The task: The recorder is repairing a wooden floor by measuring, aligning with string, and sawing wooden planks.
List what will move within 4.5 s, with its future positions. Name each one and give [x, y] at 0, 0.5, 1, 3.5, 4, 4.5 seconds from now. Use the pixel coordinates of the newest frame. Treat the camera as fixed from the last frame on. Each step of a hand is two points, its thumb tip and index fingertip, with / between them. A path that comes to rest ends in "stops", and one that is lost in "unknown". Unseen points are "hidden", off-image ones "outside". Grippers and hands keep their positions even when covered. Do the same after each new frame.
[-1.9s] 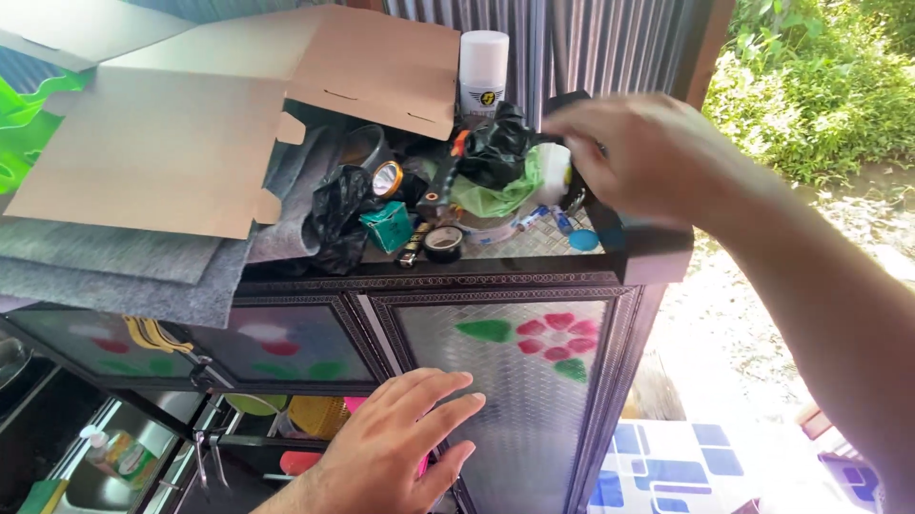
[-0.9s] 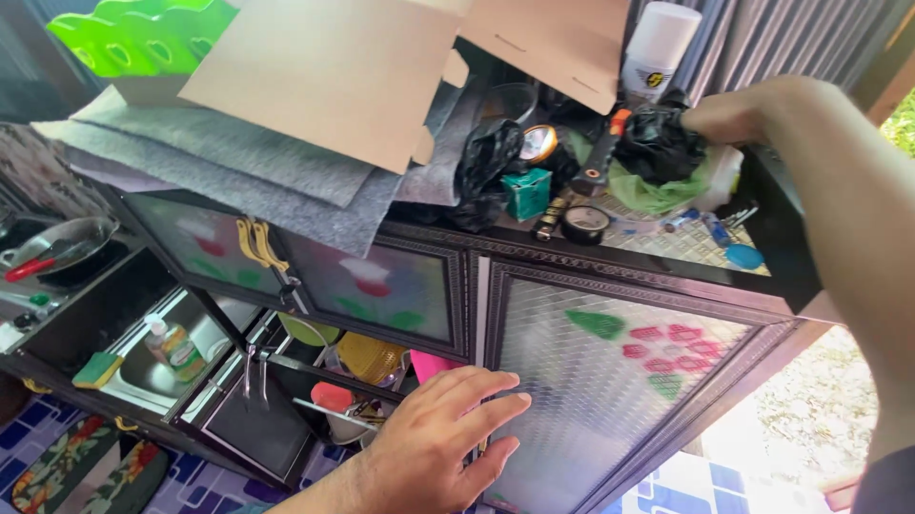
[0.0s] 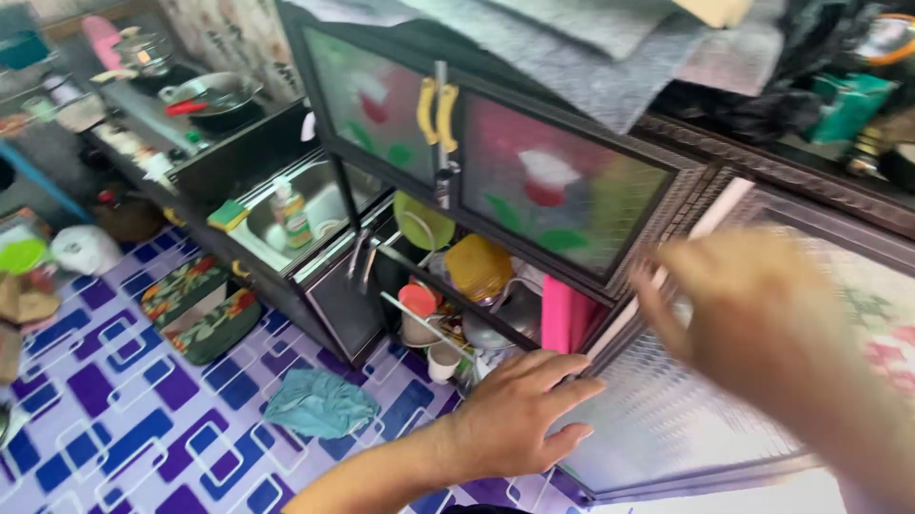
left hand: [581, 437]/[593, 384] outside/[348, 491] outside unknown
right hand: [641, 277]/[668, 261] [518, 455]/[474, 411] outside unknown

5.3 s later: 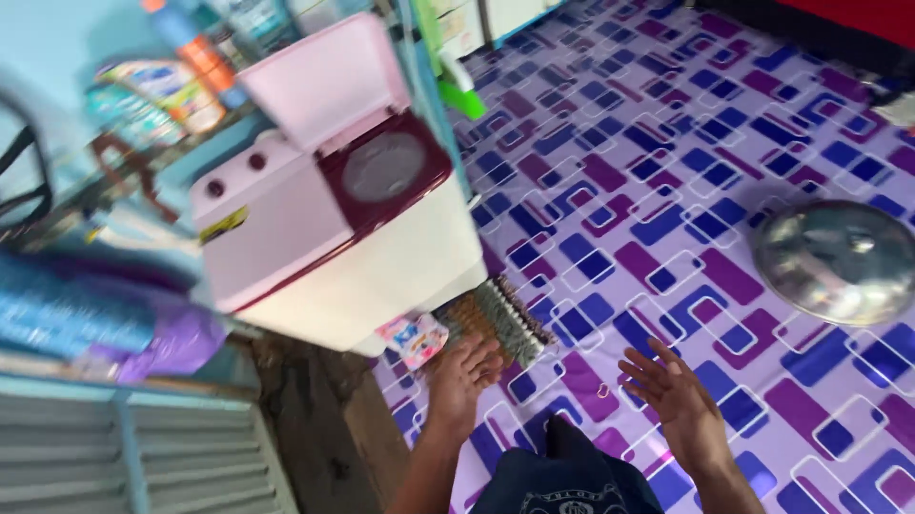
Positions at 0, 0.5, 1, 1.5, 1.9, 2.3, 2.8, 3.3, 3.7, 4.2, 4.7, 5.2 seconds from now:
left hand: [463, 351]/[480, 340] [493, 202]/[505, 203] [573, 40]/[583, 47] outside outside outside outside outside outside outside outside outside
right hand: [678, 364]/[653, 343] [668, 175]/[647, 178] [727, 41]/[704, 56] outside outside outside outside outside outside outside outside outside

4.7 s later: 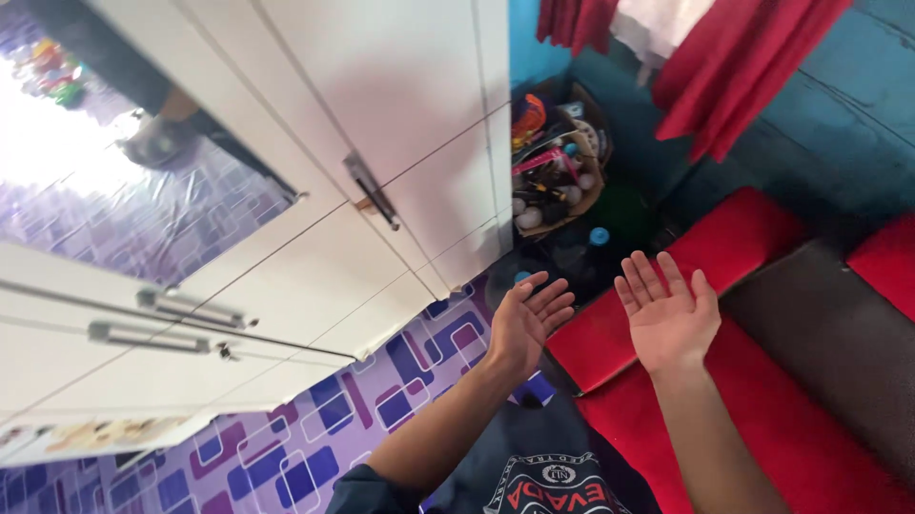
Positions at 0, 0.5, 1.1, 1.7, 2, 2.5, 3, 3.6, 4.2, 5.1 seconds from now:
left hand: [525, 286]/[543, 274] [530, 212]/[537, 185] [476, 118]/[491, 117] [499, 168]/[503, 155] [510, 193]/[514, 186] [530, 206]/[535, 200] [520, 200]/[525, 195] [516, 197]/[520, 192] [532, 208]/[538, 203] [617, 244]/[624, 245]
right hand: [699, 273]/[658, 253] [646, 231]/[663, 199] [657, 142]/[662, 132] [639, 184]/[660, 159] [656, 203]/[670, 181] [670, 212]/[683, 192] [661, 207]/[671, 188] [681, 170]/[696, 149] [680, 184]/[682, 174] [776, 315]/[813, 305]

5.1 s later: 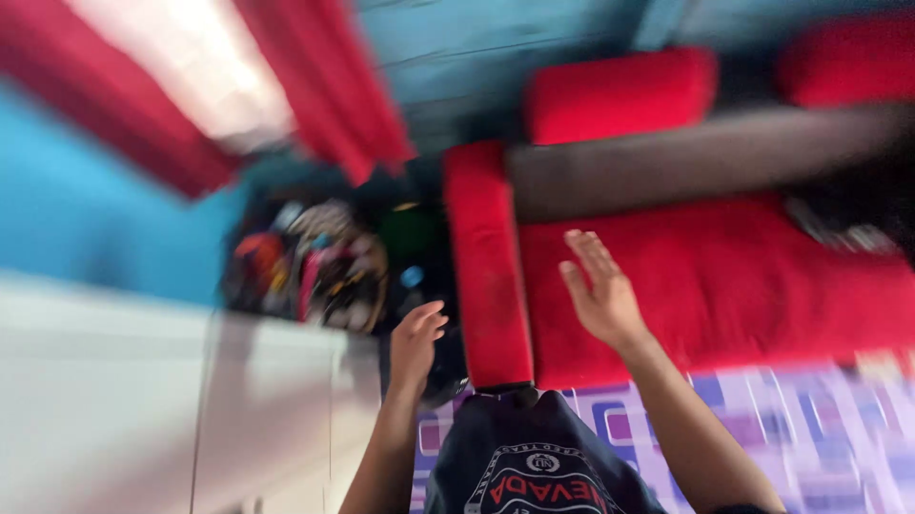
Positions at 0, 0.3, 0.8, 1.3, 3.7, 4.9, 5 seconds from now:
left hand: [435, 315]/[440, 305] [491, 288]/[501, 284] [676, 351]/[686, 349] outside unknown
right hand: [567, 266]/[573, 235] [665, 331]/[691, 303] outside outside unknown

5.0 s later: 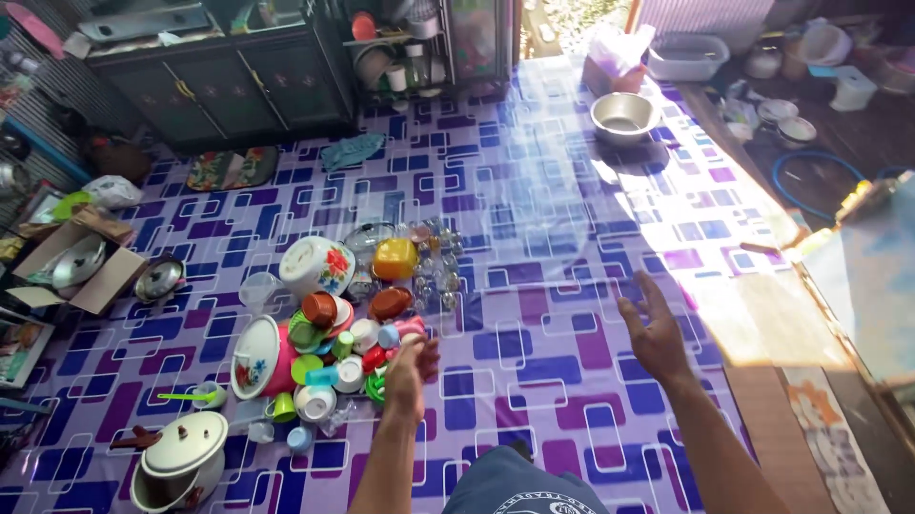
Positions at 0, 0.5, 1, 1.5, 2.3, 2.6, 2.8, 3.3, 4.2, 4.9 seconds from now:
left hand: [414, 346]/[424, 338] [522, 215]/[524, 187] [518, 127]/[519, 134] [490, 91]/[492, 96] [508, 8]/outside outside outside outside outside outside
right hand: [622, 302]/[641, 269] [661, 209]/[661, 181] [668, 69]/[659, 70] [627, 8]/[610, 19] outside outside outside outside outside outside

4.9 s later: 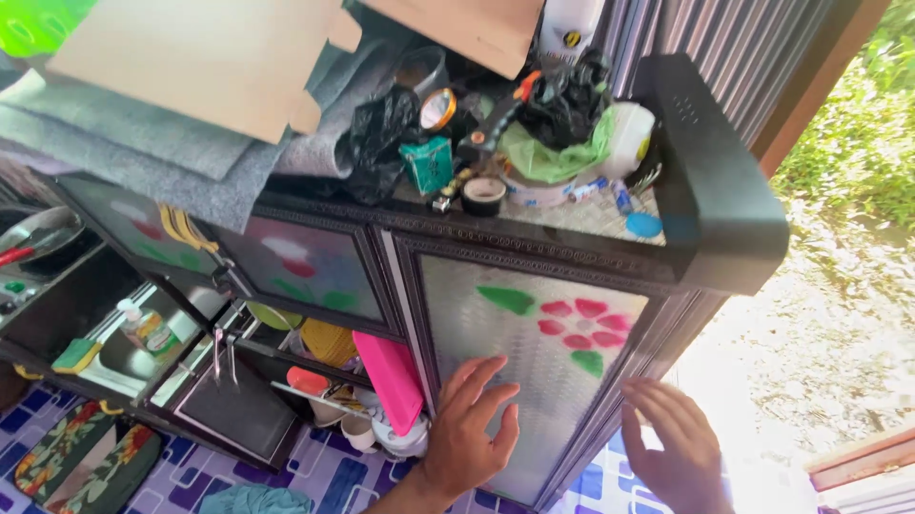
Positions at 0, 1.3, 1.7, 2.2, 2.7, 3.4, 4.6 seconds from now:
left hand: [513, 410]/[511, 389] [539, 445]/[540, 427] [531, 481]/[532, 461] outside outside unknown
right hand: [627, 405]/[627, 389] [615, 409]/[612, 390] [602, 450]/[602, 428] outside/[621, 512] outside unknown

